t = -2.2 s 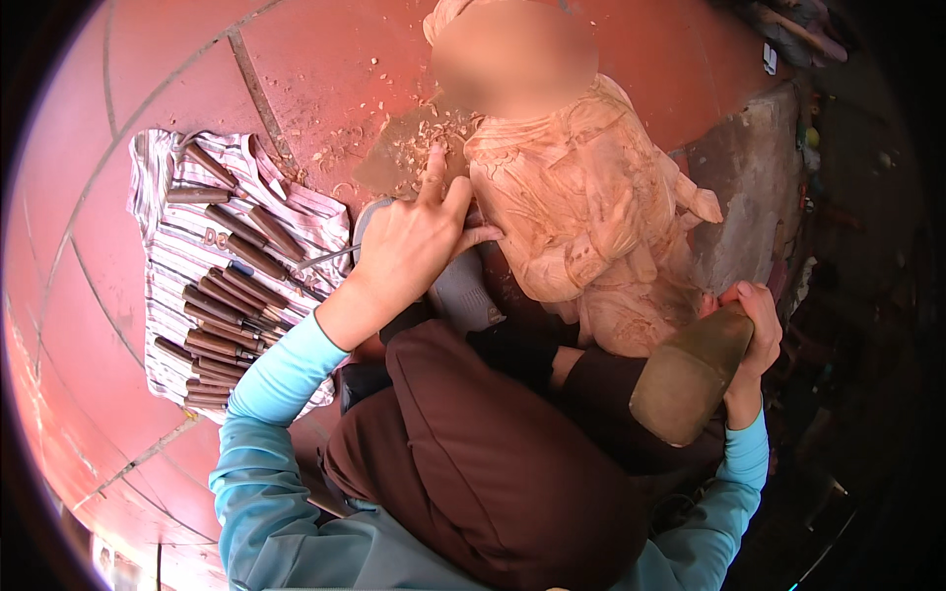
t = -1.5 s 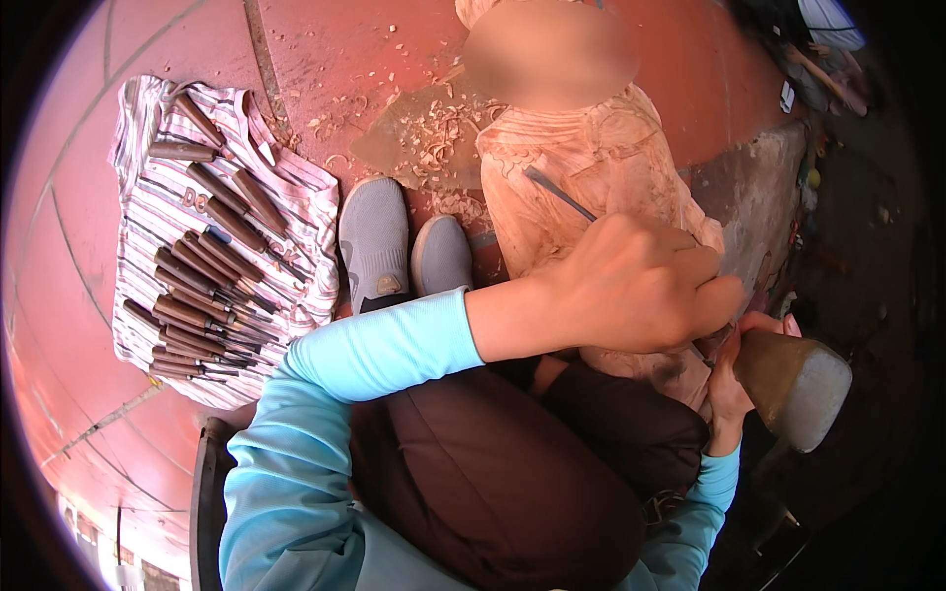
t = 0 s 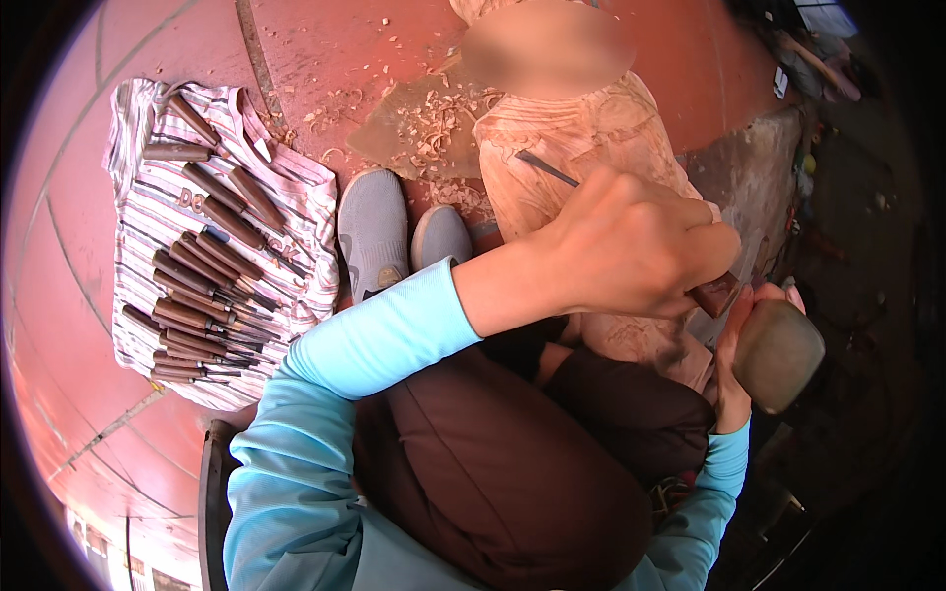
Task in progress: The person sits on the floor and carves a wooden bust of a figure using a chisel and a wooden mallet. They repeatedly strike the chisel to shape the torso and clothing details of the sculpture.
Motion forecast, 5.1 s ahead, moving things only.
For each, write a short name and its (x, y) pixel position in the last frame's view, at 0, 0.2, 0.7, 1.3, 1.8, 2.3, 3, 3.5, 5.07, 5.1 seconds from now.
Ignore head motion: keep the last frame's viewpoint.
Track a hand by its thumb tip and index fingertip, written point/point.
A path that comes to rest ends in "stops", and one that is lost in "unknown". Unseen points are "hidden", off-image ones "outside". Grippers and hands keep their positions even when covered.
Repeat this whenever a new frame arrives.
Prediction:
wood-handled carving chisel: (621, 222) (622, 221) (629, 230) (639, 201) (643, 188) (636, 217) (634, 214) (623, 227) stops
green wooden club mallet: (773, 347) (776, 353) (777, 366) (809, 328) (796, 279) (798, 303) (809, 345) (791, 350) (805, 369) (804, 366)
left hand: (675, 275)/(677, 255) (687, 273)/(670, 260) (696, 288)/(690, 277) (708, 248)/(718, 225) (714, 224)/(720, 207) (705, 269)/(718, 239) (695, 275)/(714, 236) (693, 286)/(701, 260) (690, 270)/(687, 263) (688, 268)/(687, 259)
right hand: (749, 294)/(760, 294) (746, 300)/(755, 297) (748, 297)/(753, 306) (754, 287)/(760, 296) (747, 279)/(765, 272) (742, 289)/(754, 280) (750, 293)/(761, 290) (743, 298)/(763, 285) (751, 295)/(758, 304) (752, 295)/(764, 297)

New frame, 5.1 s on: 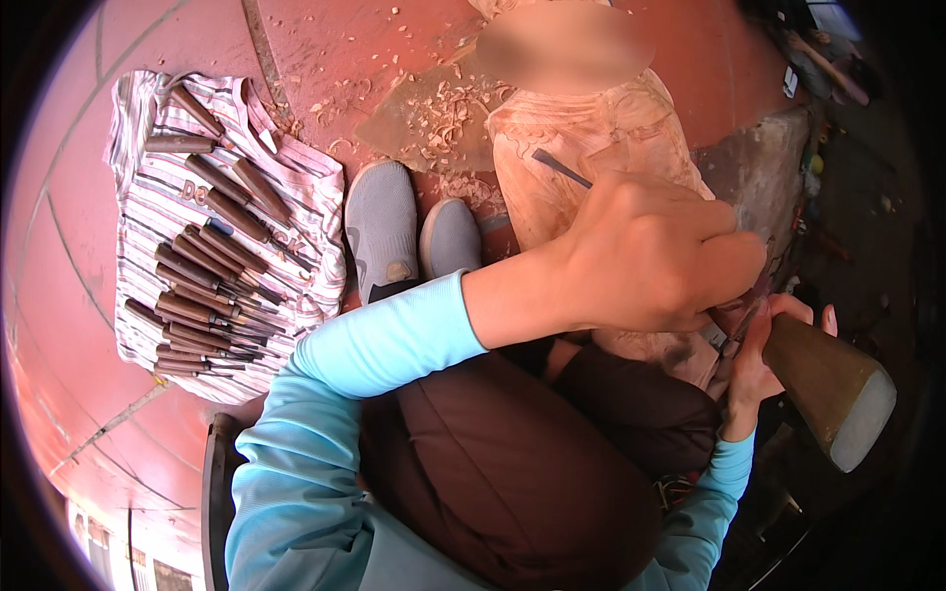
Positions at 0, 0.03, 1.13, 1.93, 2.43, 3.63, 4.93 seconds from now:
wood-handled carving chisel: (636, 225) (638, 222) (642, 189) (611, 232) (598, 249) (654, 209) (481, 257)
green wooden club mallet: (813, 374) (812, 370) (803, 293) (821, 344) (811, 358) (824, 343) (617, 470)
left hand: (705, 272)/(705, 266) (704, 270)/(705, 261) (740, 208)/(728, 210) (689, 264)/(654, 278) (678, 291)/(642, 295) (738, 244)/(724, 241) (500, 328)/(453, 309)
right hand: (762, 297)/(768, 306) (763, 297)/(774, 300) (763, 285)/(774, 279) (766, 302)/(768, 312) (761, 311)/(768, 316) (768, 306)/(787, 301) (626, 440)/(531, 464)

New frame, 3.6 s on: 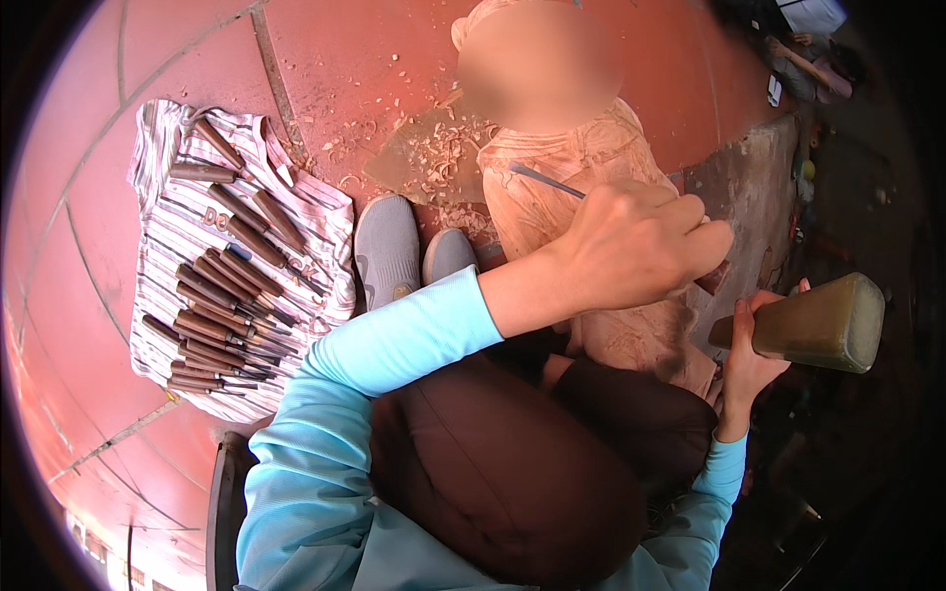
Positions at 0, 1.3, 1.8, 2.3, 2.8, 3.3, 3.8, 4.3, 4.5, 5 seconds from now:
wood-handled carving chisel: (618, 216) (470, 266) (439, 261) (392, 188) (404, 192) (403, 187) (376, 150) (368, 139) (374, 141) (377, 157)
green wooden club mallet: (806, 327) (582, 422) (571, 413) (754, 273) (726, 282) (731, 281) (750, 256) (749, 263) stops
left hand: (698, 238)/(682, 236) (488, 325)/(448, 312) (474, 322)/(443, 307) (322, 218)/(338, 175) (316, 230)/(324, 176) (307, 199)/(352, 180) (394, 97)/(369, 113) (359, 84)/(352, 96) (367, 89)/(362, 101) (368, 111)/(369, 117)
right hand: (746, 300)/(764, 292) (593, 402)/(507, 417) (658, 348)/(580, 348) (735, 326)/(761, 270) (714, 324)/(736, 277) (706, 319)/(721, 292) (724, 307)/(751, 259) stops

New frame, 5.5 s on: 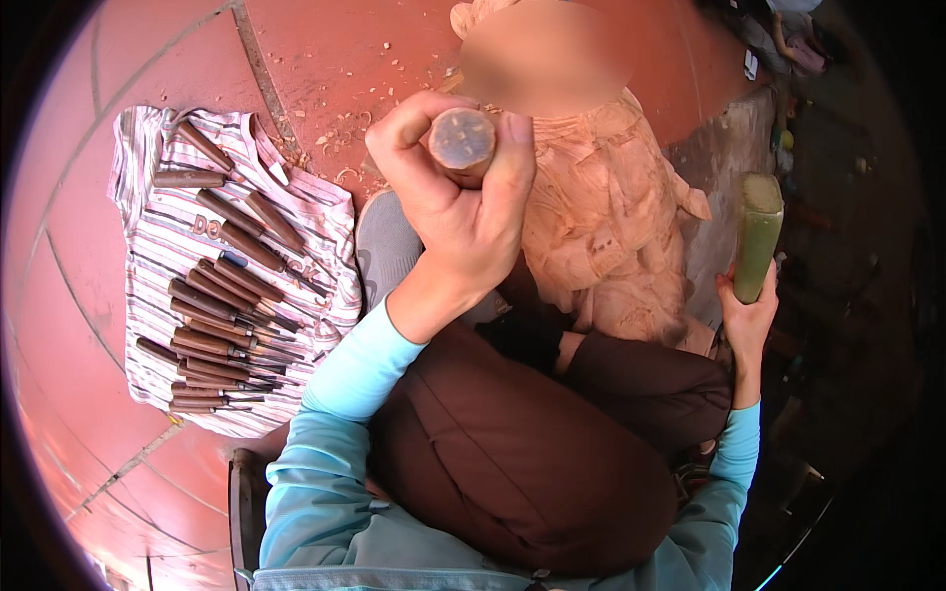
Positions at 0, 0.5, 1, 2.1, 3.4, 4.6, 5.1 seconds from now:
wood-handled carving chisel: (470, 155) (590, 252) (585, 254) (581, 254) (575, 253) (629, 220) (634, 210)
green wooden club mallet: (755, 241) (763, 314) (735, 409) (712, 408) (691, 394) (737, 319) (766, 308)
left hand: (518, 132)/(456, 124) (661, 334)/(639, 318) (665, 313)/(628, 306) (643, 299)/(616, 304) (628, 304)/(605, 300) (708, 241)/(679, 248) (724, 224)/(699, 237)
right hand: (726, 279)/(749, 243) (722, 298)/(748, 272) (711, 318)/(768, 331) (737, 298)/(750, 335) (725, 309)/(734, 313) (752, 275)/(773, 258) (749, 271)/(772, 253)

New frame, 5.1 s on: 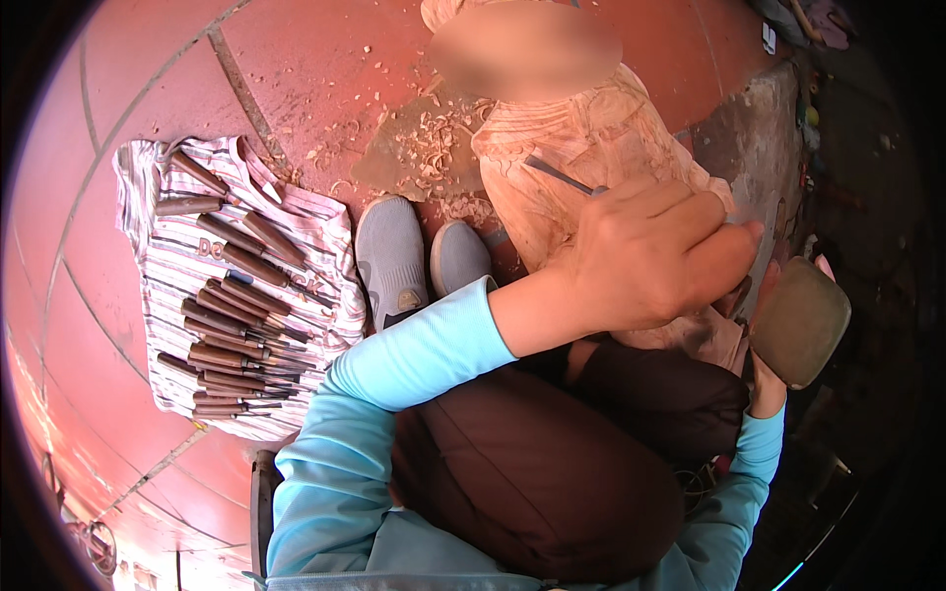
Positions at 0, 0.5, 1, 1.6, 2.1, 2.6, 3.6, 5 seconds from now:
wood-handled carving chisel: (633, 216) (642, 202) (649, 209) (597, 257) (562, 280) (529, 279) (536, 270) (548, 271)
green wooden club mallet: (794, 318) (821, 351) (832, 336) (823, 394) (797, 415) (791, 425) (760, 424) (708, 471)
left hand: (743, 230)/(710, 249) (746, 206)/(714, 218) (727, 250)/(718, 254) (683, 298)/(639, 313) (637, 333)/(594, 339) (583, 345)/(536, 348) (618, 329)/(561, 327) (599, 311)/(561, 324)
right hand: (776, 274)/(802, 255) (784, 272)/(783, 285) (788, 272)/(791, 281) (780, 291)/(807, 284) (777, 305)/(815, 317) (764, 304)/(814, 296) (750, 308)/(804, 331) (776, 345)/(743, 399)

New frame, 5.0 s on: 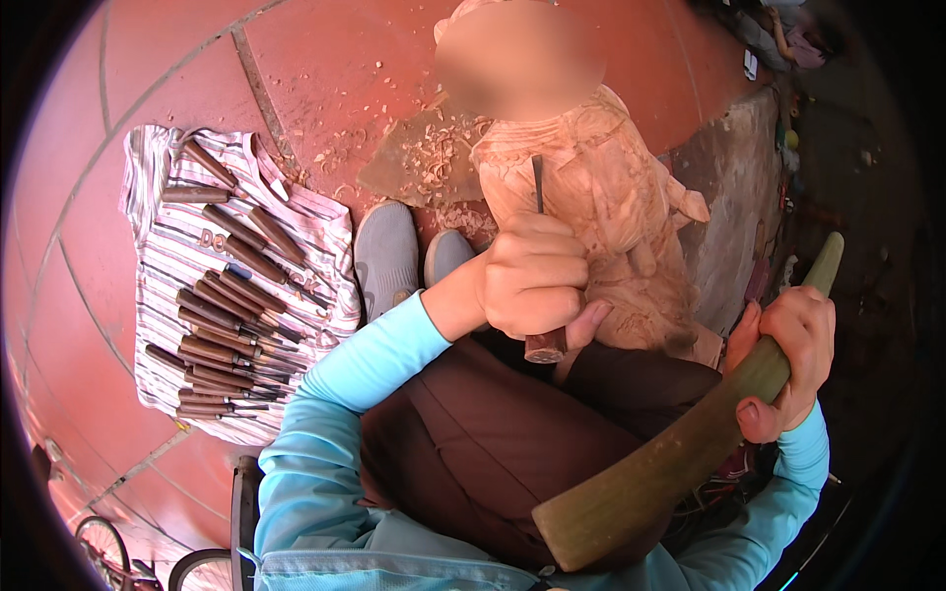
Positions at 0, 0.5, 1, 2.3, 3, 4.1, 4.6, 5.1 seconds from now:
wood-handled carving chisel: (542, 254) (541, 251) (548, 247) (555, 258) (518, 248) (524, 245) (557, 242) (562, 243)
green wooden club mallet: (702, 428) (691, 377) (700, 349) (691, 385) (670, 360) (669, 368) (684, 396) (693, 395)
left hand: (588, 289)/(555, 301) (589, 282)/(560, 291) (602, 280)/(547, 294) (601, 314)/(574, 320) (570, 287)/(523, 297) (572, 288)/(532, 296) (606, 257)/(585, 278) (612, 252)/(585, 280)
right hand: (750, 314)/(725, 347) (752, 300)/(713, 329) (739, 310)/(736, 316) (752, 307)/(722, 333) (728, 318)/(718, 323) (722, 312)/(716, 317) (718, 311)/(705, 318) (728, 301)/(725, 308)

